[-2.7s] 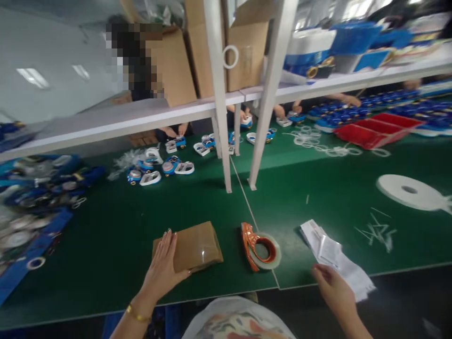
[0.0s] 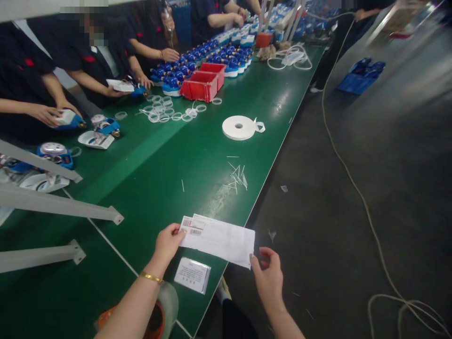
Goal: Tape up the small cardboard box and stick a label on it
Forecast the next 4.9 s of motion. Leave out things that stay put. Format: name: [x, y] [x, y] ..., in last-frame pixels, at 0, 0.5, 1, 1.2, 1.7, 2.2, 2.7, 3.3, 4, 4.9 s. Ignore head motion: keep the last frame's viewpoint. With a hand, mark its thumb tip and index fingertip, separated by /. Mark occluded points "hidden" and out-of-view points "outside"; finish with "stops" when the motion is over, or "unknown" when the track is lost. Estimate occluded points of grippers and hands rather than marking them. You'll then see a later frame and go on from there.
white shipping form with curled end: [214, 236] [168, 229] [145, 246] [157, 250] stops
white shipping form with yellow label backing: [225, 247] [225, 241] [226, 258] [208, 281] hidden hidden hidden hidden hidden hidden
small white barcode label: hidden hidden [198, 250] [170, 280] hidden hidden hidden hidden hidden hidden
left hand: [183, 233]/[183, 231] [136, 242]/[131, 235] [112, 254]/[103, 255] [103, 287]/[135, 266] unknown
right hand: [251, 256]/[259, 251] [245, 247]/[247, 244] [260, 252]/[259, 242] [246, 268]/[246, 248] unknown

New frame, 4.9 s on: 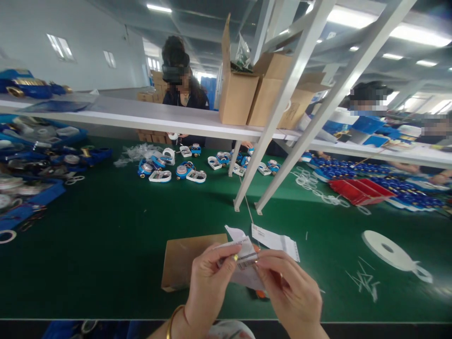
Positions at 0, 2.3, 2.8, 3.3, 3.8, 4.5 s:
white shipping form with yellow label backing: [243, 260] hidden [124, 252] [124, 252] [124, 252] [125, 256]
small white barcode label: [247, 260] [203, 258] [183, 259] [180, 259] [186, 258] [179, 256]
right hand: [262, 265]/[259, 267] [213, 252]/[217, 253] [194, 255]/[196, 257] [192, 254]/[194, 256] [209, 250]/[211, 254] [236, 268]/[240, 272]

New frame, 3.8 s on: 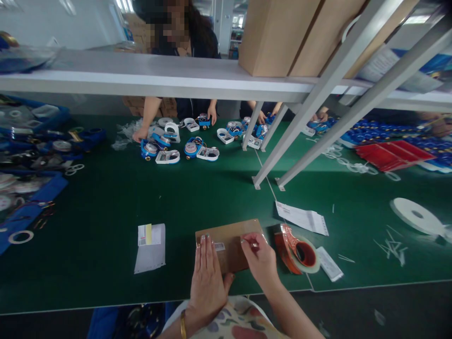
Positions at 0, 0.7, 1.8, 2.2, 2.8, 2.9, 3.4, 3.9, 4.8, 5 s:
white shipping form with curled end: [302, 218] [302, 218] [302, 218] [302, 218] [302, 218] [302, 218] [302, 218] [302, 218] [262, 227] [242, 237]
white shipping form with yellow label backing: [150, 248] [150, 249] [342, 278] [341, 271] [340, 264] [353, 272] [284, 288] [234, 250] [235, 260] [235, 262]
left hand: [224, 269]/[213, 243] [145, 236]/[131, 238] [293, 260]/[307, 253] unknown
right hand: [244, 240]/[244, 242] [276, 256]/[277, 255] [330, 250]/[309, 239] [345, 254]/[338, 242] [360, 252]/[343, 247] [337, 244]/[322, 244] [295, 245]/[276, 240] [302, 239]/[297, 240] [259, 252]/[245, 225] [276, 253]/[267, 234]

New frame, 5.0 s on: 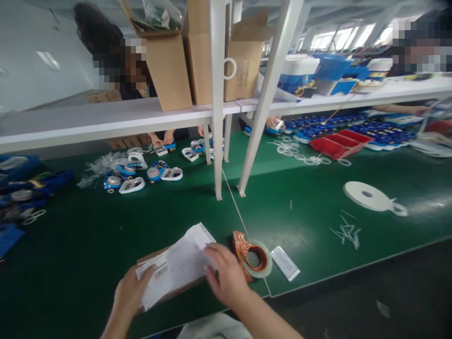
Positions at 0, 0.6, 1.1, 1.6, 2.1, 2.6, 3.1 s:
white shipping form with curled end: [178, 261] [170, 271] [170, 274] [172, 274] [168, 274] [165, 274] [163, 273]
white shipping form with yellow label backing: [168, 290] [178, 287] [180, 290] [181, 293] hidden hidden hidden
small clear pouch of printed cards: [285, 263] [280, 262] [273, 257] [212, 248] [204, 255] stops
left hand: [149, 267]/[143, 275] [141, 272]/[137, 272] [137, 278]/[138, 276] [132, 275]/[142, 275] [140, 294]/[141, 269] [127, 282]/[138, 272] [112, 280]/[131, 273]
right hand: [206, 271]/[200, 252] [278, 270]/[283, 255] [277, 254]/[276, 249] [213, 259]/[217, 238] [203, 257]/[212, 244] [202, 258]/[210, 245] [200, 257]/[208, 244]

